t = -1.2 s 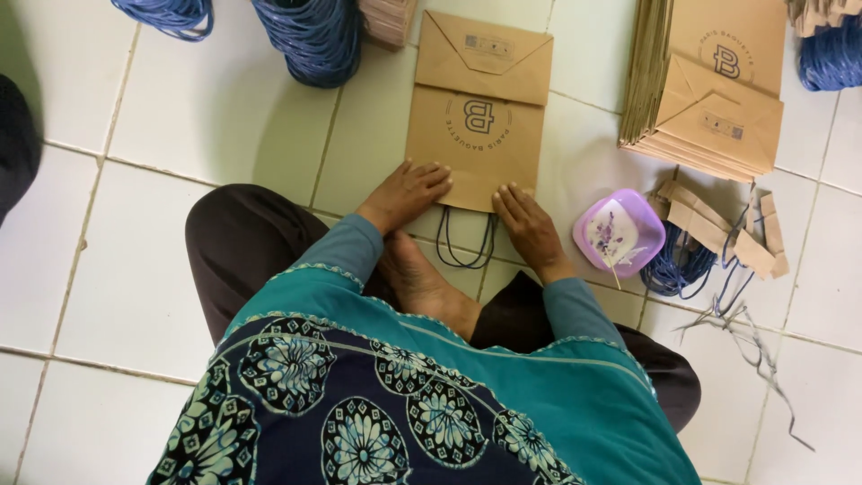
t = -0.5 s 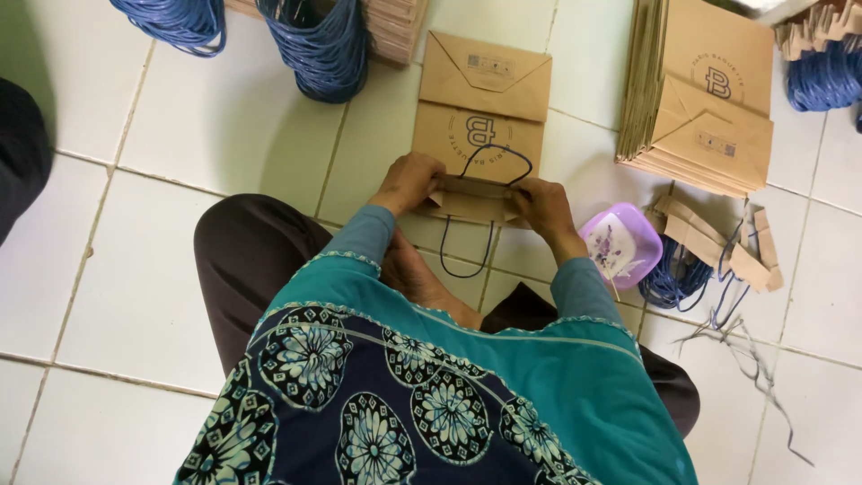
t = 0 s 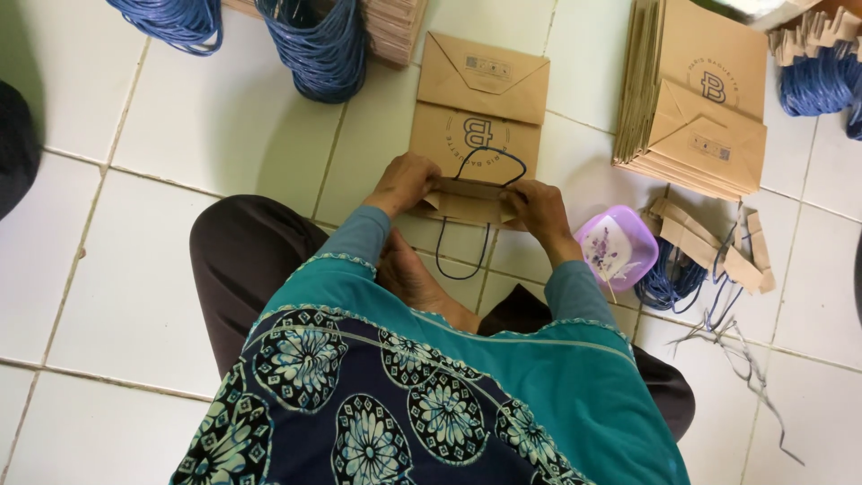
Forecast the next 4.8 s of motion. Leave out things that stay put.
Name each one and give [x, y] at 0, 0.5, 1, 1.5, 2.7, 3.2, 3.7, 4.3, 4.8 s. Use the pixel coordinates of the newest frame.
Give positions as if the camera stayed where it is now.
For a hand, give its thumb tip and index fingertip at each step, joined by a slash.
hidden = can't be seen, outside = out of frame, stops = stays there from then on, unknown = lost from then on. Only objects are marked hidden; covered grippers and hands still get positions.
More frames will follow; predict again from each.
left hand: [433, 183]/[440, 185] [432, 207]/[433, 199] [426, 211]/[433, 201] [472, 187]/[497, 173] [515, 211]/[534, 195] [471, 200]/[479, 179] [474, 197]/[483, 177] [479, 227]/[497, 213] [468, 223]/[494, 212]
right hand: [506, 194]/[505, 189] [501, 221]/[491, 211] [477, 222]/[471, 197] [432, 201]/[440, 174] [508, 265]/[511, 240] [425, 182]/[426, 159] [435, 199]/[436, 180] [439, 273]/[439, 269] [457, 222]/[468, 199]

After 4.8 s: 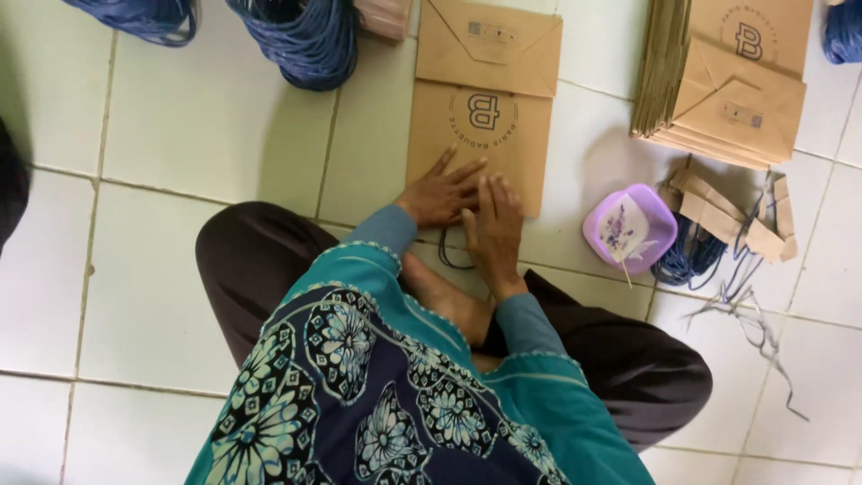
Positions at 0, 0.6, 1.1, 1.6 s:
brown paper bag with blue cord handles: [483, 105] [483, 105] [481, 109] [552, 65]
left hand: [472, 208]/[498, 197] [480, 211]/[490, 192] [420, 178]/[406, 147] [428, 155]/[431, 103]
right hand: [461, 214]/[471, 190] [477, 196]/[488, 162] [527, 190]/[552, 170] [609, 182]/[628, 156]

